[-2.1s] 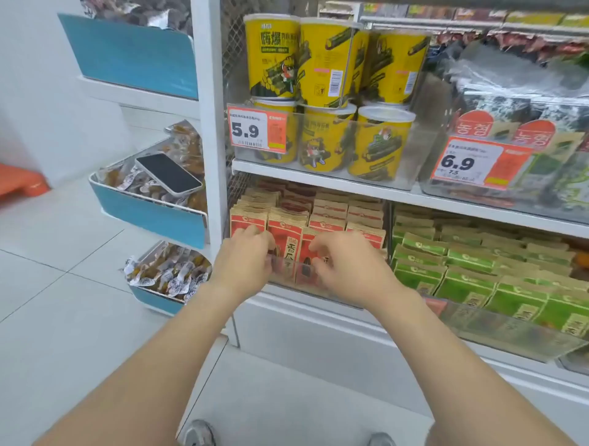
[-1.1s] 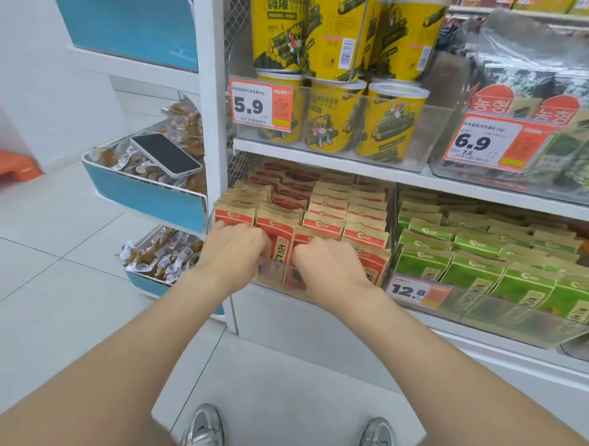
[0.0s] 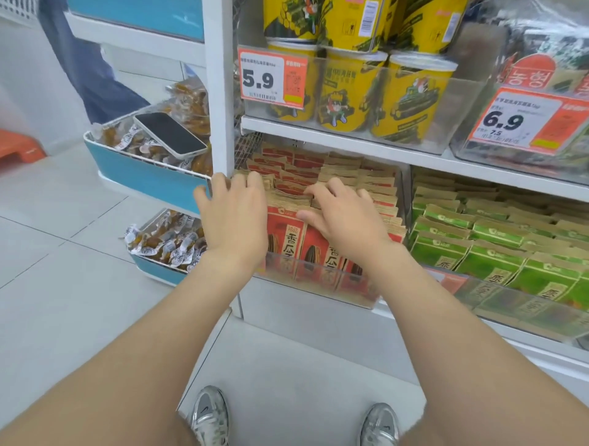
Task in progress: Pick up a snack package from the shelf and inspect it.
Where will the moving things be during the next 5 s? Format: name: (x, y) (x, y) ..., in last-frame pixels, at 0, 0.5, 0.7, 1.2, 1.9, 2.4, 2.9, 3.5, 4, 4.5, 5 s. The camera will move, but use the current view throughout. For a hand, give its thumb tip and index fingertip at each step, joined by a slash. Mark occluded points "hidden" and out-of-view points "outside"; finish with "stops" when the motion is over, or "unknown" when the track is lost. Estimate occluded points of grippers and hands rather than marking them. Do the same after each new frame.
red and tan sunflower seed packet: hidden (304, 209) (305, 208) (330, 217) (339, 220) (335, 220) (340, 203) (319, 174) (325, 170) (300, 200) (313, 223)
left hand: (249, 214)/(250, 191) (309, 165)/(317, 160) (286, 145)/(295, 124) (304, 174)/(319, 171) (318, 165)/(334, 176) (311, 171)/(323, 184) (345, 196)/(326, 209) (321, 183)/(322, 219) (318, 187)/(325, 212) (287, 181)/(295, 179) (287, 181)/(294, 181)
right hand: (299, 212)/(311, 196) (319, 216)/(302, 197) (321, 195)/(313, 184) (352, 179)/(356, 168) (321, 178)/(317, 163) (329, 186)/(333, 199) (344, 162)/(336, 195) (332, 190)/(324, 213) (332, 197)/(328, 218) (333, 203)/(313, 225) (335, 203)/(323, 202)

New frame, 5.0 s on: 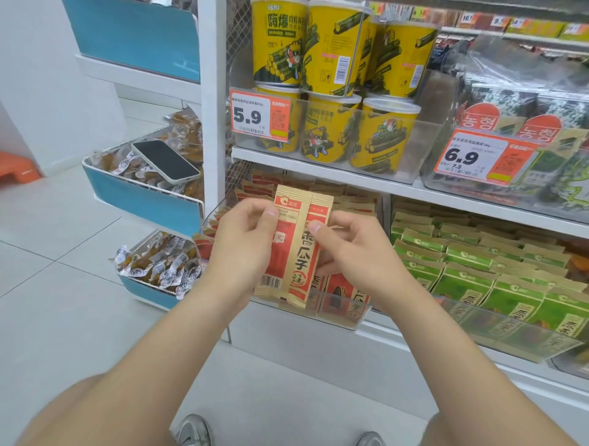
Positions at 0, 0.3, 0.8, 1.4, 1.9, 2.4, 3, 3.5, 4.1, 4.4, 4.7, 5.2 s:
red and tan sunflower seed packet: (294, 246) (295, 258) (300, 260) (320, 238) (327, 223) (309, 226) (321, 215) (324, 217) (324, 214) (319, 215) (306, 218) (309, 220)
left hand: (270, 206)/(277, 206) (314, 225)/(291, 228) (291, 221)/(292, 230) (317, 234)/(308, 223) (301, 212)/(293, 219) (287, 207)/(291, 195) (289, 207)/(298, 216) (307, 225)/(294, 222) (297, 230)/(288, 241) (292, 228)/(287, 245) (306, 226)/(275, 213) (308, 219)/(290, 226)
right hand: (314, 226)/(303, 226) (305, 245)/(299, 237) (314, 219)/(313, 238) (349, 204)/(338, 214) (327, 216)/(317, 216) (316, 217)/(305, 228) (309, 239)/(336, 190) (309, 235)/(338, 188) (308, 245)/(325, 194) (310, 245)/(327, 195) (312, 254)/(350, 185) (313, 233)/(307, 226)

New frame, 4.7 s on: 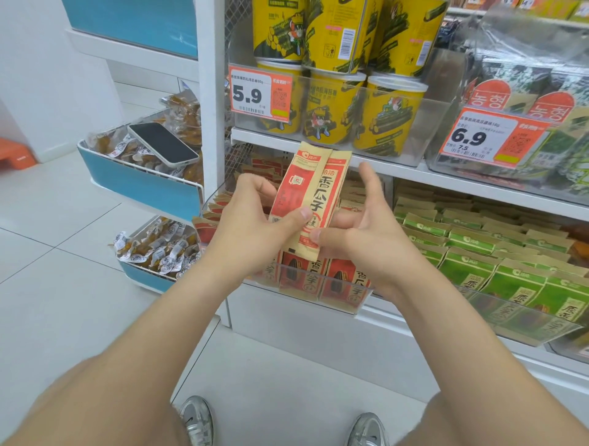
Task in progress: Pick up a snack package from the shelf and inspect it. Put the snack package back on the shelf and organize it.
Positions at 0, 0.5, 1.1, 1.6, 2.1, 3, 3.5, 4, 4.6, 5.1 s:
red and tan sunflower seed packet: (308, 200) (311, 202) (311, 230) (307, 233) (299, 232) (322, 206) (288, 193) (237, 204) (222, 230) (228, 223)
left hand: (308, 208)/(276, 195) (310, 199)/(292, 207) (327, 263)/(306, 243) (289, 179)/(294, 166) (273, 168)/(294, 189) (322, 256)/(321, 219) (223, 236)/(229, 213) (214, 199)/(211, 200) (215, 186)/(222, 205) (201, 221)/(223, 224)
right hand: (313, 236)/(353, 167) (315, 215)/(309, 208) (300, 229)/(312, 175) (321, 206)/(300, 200) (314, 210)/(311, 217) (340, 191)/(332, 201) (295, 196)/(306, 182) (243, 209)/(262, 208) (237, 238)/(242, 230) (235, 208)/(240, 191)

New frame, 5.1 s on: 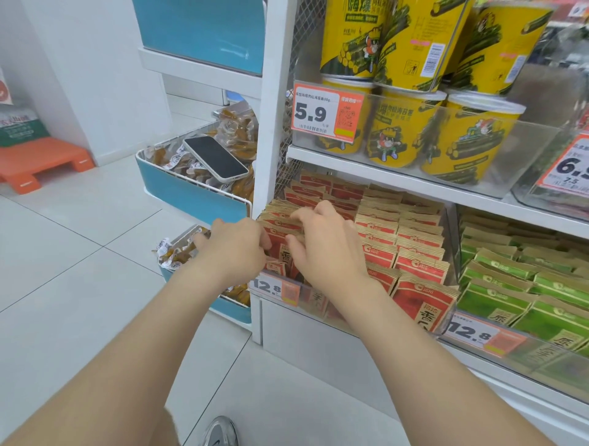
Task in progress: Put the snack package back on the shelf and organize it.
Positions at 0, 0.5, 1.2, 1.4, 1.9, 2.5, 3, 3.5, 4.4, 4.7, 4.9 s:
red and tan sunflower seed packet: (279, 246) (285, 240) (359, 169) (357, 234) (371, 294) (390, 288) (365, 255) (409, 226) (398, 218) (394, 217) (368, 241)
left hand: (250, 242)/(272, 246) (261, 243)/(284, 256) (268, 231)/(284, 237) (264, 229)/(286, 235) (363, 228)/(364, 225) (399, 226)/(397, 247) (357, 197)/(365, 217) (407, 241)/(382, 270) (379, 224)/(387, 243) (376, 214)/(375, 223) (373, 209)/(350, 191)
right hand: (288, 231)/(293, 213) (307, 217)/(307, 213) (426, 162)/(430, 161) (424, 187)/(421, 184) (412, 226)/(395, 232) (419, 227)/(407, 232) (369, 251)/(377, 258) (417, 216)/(395, 246) (399, 243)/(402, 261) (396, 248)/(405, 266) (387, 246)/(379, 280)

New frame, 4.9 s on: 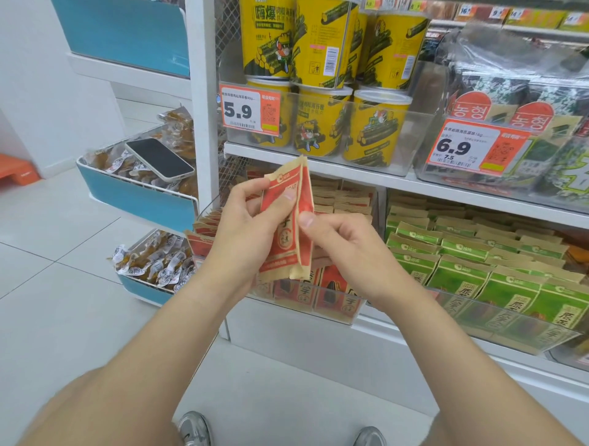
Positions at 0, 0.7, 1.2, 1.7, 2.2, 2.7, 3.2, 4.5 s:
red and tan sunflower seed packet: (287, 219) (299, 239) (307, 244) (286, 220) (311, 196) (311, 192) (303, 191) (286, 254)
left hand: (287, 191)/(271, 178) (294, 196)/(305, 201) (302, 205)/(306, 212) (270, 183)/(278, 190) (305, 218)/(302, 240) (304, 210)/(302, 231) (293, 205)/(293, 227) (260, 192)/(292, 206)
right hand: (297, 220)/(301, 252) (321, 219)/(320, 212) (313, 194)/(305, 218) (282, 231)/(300, 226) (309, 201)/(315, 234) (314, 198)/(303, 219) (309, 219)/(302, 230) (319, 198)/(306, 214)

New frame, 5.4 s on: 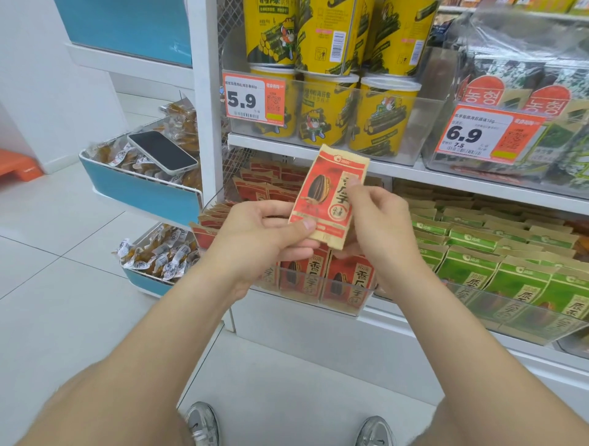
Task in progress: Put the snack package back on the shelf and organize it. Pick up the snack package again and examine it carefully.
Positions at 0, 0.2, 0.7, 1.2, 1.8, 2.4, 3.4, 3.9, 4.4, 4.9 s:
red and tan sunflower seed packet: (329, 197) (324, 194) (326, 184) (307, 226) (304, 246) (320, 226) (318, 202) (309, 196) (256, 209) (259, 195)
left hand: (313, 226)/(307, 215) (314, 227)/(308, 212) (311, 231)/(300, 195) (282, 191)/(308, 188) (304, 201)/(285, 183) (314, 211)/(301, 211) (304, 231)/(293, 212) (292, 228)/(289, 207) (233, 210)/(249, 217) (243, 217)/(253, 211)
right hand: (354, 182)/(339, 201) (349, 185)/(332, 204) (343, 178)/(344, 180) (325, 194)/(331, 182) (316, 206)/(315, 227) (353, 181)/(339, 189) (319, 202)/(321, 201) (315, 199)/(314, 193) (274, 207)/(271, 181) (274, 184)/(284, 179)

